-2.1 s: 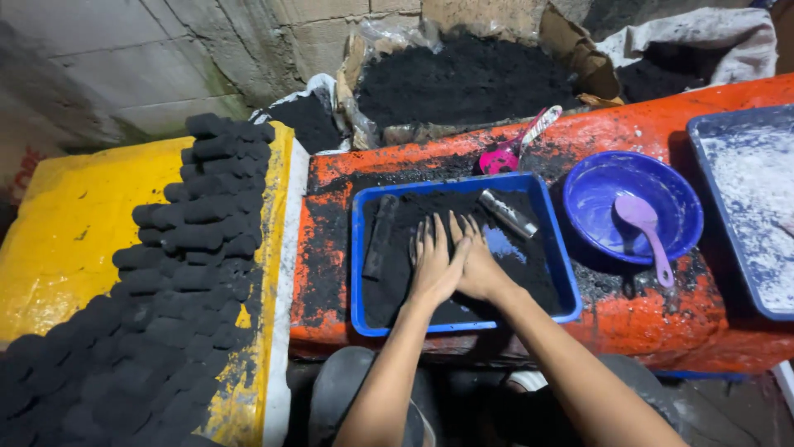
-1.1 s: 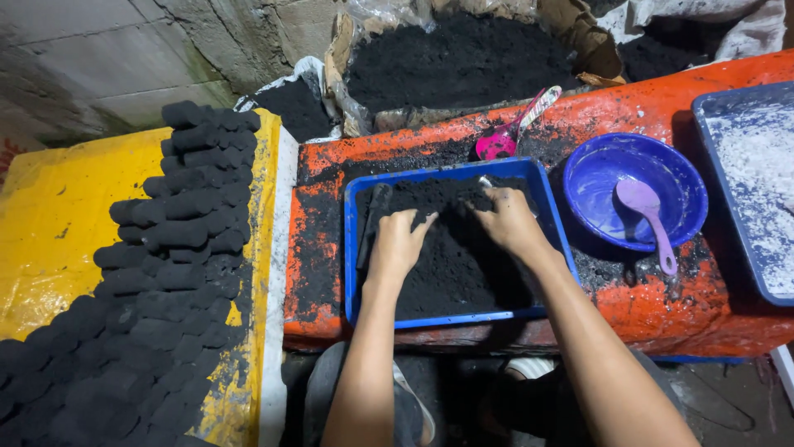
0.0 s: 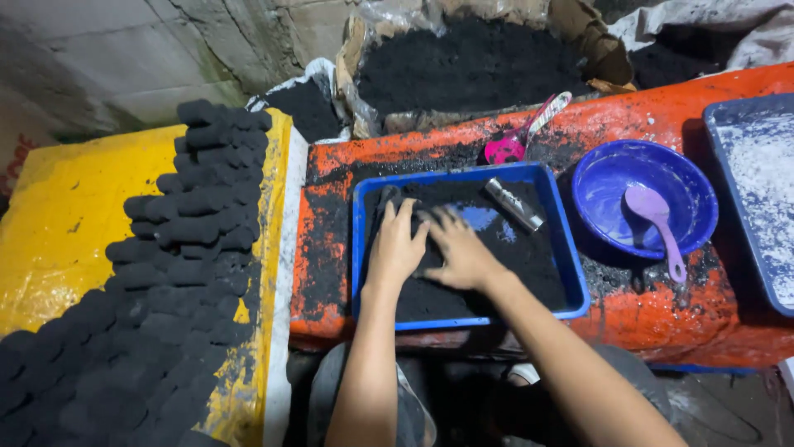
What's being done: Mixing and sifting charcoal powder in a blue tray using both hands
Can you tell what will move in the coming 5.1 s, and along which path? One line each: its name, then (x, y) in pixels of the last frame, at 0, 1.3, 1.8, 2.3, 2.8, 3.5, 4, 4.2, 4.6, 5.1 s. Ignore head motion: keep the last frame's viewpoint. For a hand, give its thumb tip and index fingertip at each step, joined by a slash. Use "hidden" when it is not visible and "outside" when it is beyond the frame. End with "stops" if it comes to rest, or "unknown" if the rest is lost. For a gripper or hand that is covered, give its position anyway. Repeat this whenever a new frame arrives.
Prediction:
left hand: (426, 224)/(416, 201) (430, 218)/(426, 205) (433, 224)/(431, 208) (434, 251)/(435, 228) (440, 279)/(440, 243) (441, 246)/(436, 234) (443, 237)/(432, 231) (444, 235)/(434, 234) (444, 242)/(436, 231) (435, 238)/(440, 237)
right hand: (424, 275)/(420, 216) (472, 205)/(471, 195) (483, 205)/(481, 197) (492, 216)/(487, 197) (493, 226)/(485, 195) (459, 246)/(453, 227) (488, 227)/(487, 201) (485, 224)/(486, 195) (485, 226)/(484, 190) (479, 216)/(470, 191)

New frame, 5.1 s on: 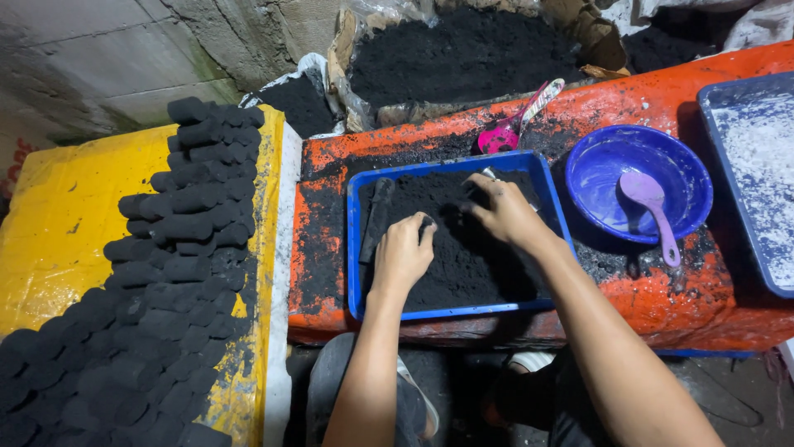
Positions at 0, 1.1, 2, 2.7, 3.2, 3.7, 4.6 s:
left hand: (428, 229)/(433, 229) (458, 215)/(436, 198) (433, 198)/(409, 197) (435, 197)/(433, 194) (432, 227)/(434, 219) (483, 272)/(456, 206) (426, 215)/(420, 208)
right hand: (472, 207)/(463, 182) (454, 257)/(446, 198) (455, 204)/(454, 168) (466, 189)/(469, 182) (484, 204)/(480, 186) (497, 209)/(494, 170) (479, 210)/(478, 185)

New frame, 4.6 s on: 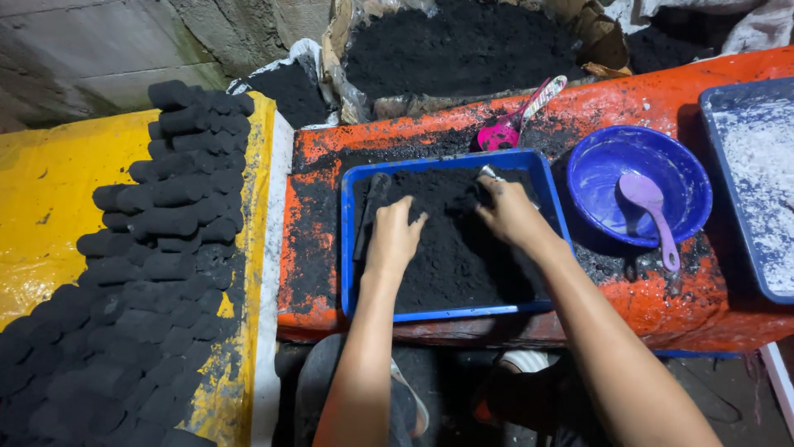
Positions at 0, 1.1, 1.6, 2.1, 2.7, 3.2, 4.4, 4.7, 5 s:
left hand: (424, 214)/(418, 205) (414, 206)/(413, 199) (426, 206)/(427, 202) (427, 207)/(428, 204) (455, 249)/(430, 203) (450, 227)/(461, 207) (413, 192)/(407, 189) (409, 195)/(403, 177) (411, 197)/(409, 182)
right hand: (478, 209)/(478, 183) (452, 234)/(437, 216) (466, 206)/(459, 193) (468, 196)/(470, 200) (473, 203)/(470, 184) (479, 193)/(478, 167) (431, 248)/(421, 223) (439, 207)/(448, 184) (464, 197)/(462, 195)

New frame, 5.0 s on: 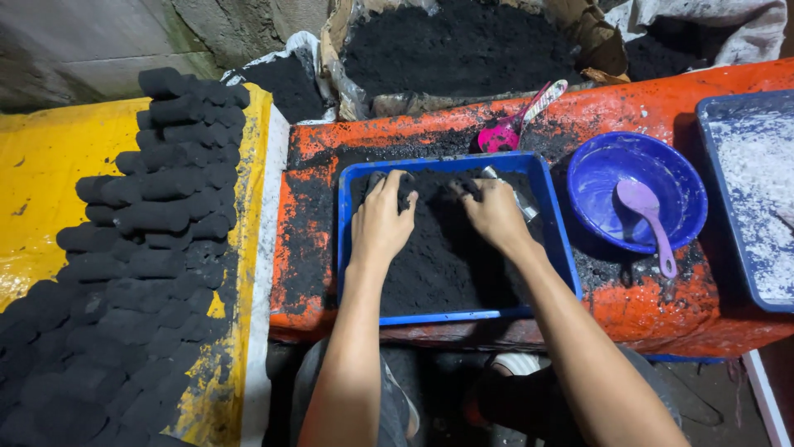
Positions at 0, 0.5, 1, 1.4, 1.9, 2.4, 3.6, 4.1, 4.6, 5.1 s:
left hand: (413, 197)/(411, 182) (416, 198)/(414, 187) (435, 221)/(423, 190) (468, 219)/(438, 203) (435, 186)/(436, 191) (431, 202)/(421, 216) (419, 199)/(417, 182) (418, 200)/(418, 186) (418, 201)/(417, 188) (420, 207)/(420, 195)
right hand: (464, 198)/(462, 196) (459, 194)/(457, 184) (471, 241)/(468, 198) (458, 276)/(453, 212) (478, 206)/(477, 201) (484, 198)/(490, 204) (470, 195)/(475, 173) (451, 193)/(441, 174) (416, 269)/(406, 228) (445, 201)/(453, 164)

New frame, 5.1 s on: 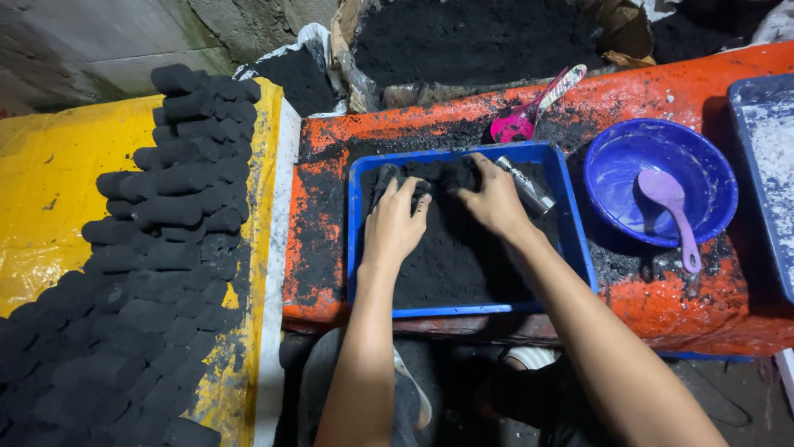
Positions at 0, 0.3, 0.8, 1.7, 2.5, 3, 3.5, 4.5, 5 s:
left hand: (426, 199)/(426, 187) (427, 199)/(427, 187) (456, 232)/(455, 200) (422, 180)/(428, 193) (428, 217)/(427, 213) (442, 279)/(426, 235) (433, 232)/(437, 216) (429, 213)/(425, 205) (423, 205)/(417, 205)
right hand: (453, 193)/(461, 155) (475, 172)/(480, 153) (506, 234)/(498, 203) (469, 196)/(465, 187) (499, 186)/(491, 164) (499, 265)/(497, 220) (490, 213)/(487, 193) (493, 206)/(489, 177) (436, 250)/(424, 216)

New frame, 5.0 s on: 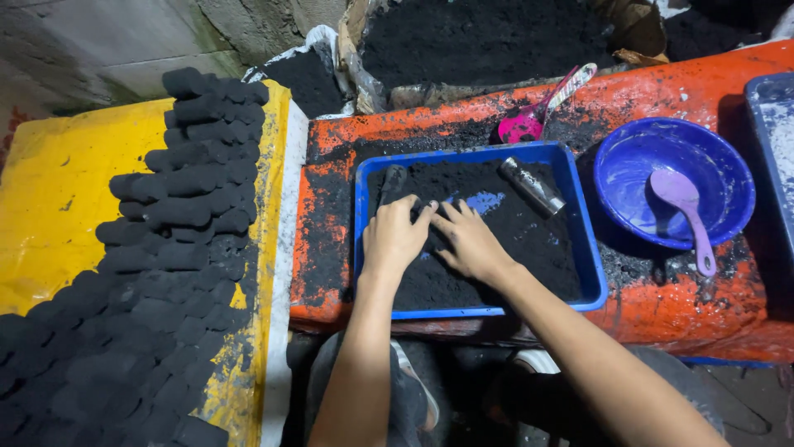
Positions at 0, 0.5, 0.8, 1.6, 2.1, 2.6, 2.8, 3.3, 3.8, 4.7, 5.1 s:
left hand: (426, 207)/(421, 207) (426, 204)/(421, 197) (425, 208)/(425, 202) (457, 230)/(421, 200) (448, 201)/(435, 199) (451, 181)/(444, 174) (445, 187)/(437, 205) (430, 190)/(423, 192) (427, 182)/(421, 186) (420, 185)/(420, 185) (423, 188)/(423, 187)
right hand: (441, 252)/(429, 218) (475, 191)/(481, 168) (475, 180)/(480, 171) (477, 283)/(490, 192) (467, 216)/(468, 184) (512, 188)/(508, 161) (516, 186)/(506, 177) (525, 177)/(525, 164) (432, 283)/(416, 225) (482, 185)/(492, 163) (478, 182)/(478, 170)

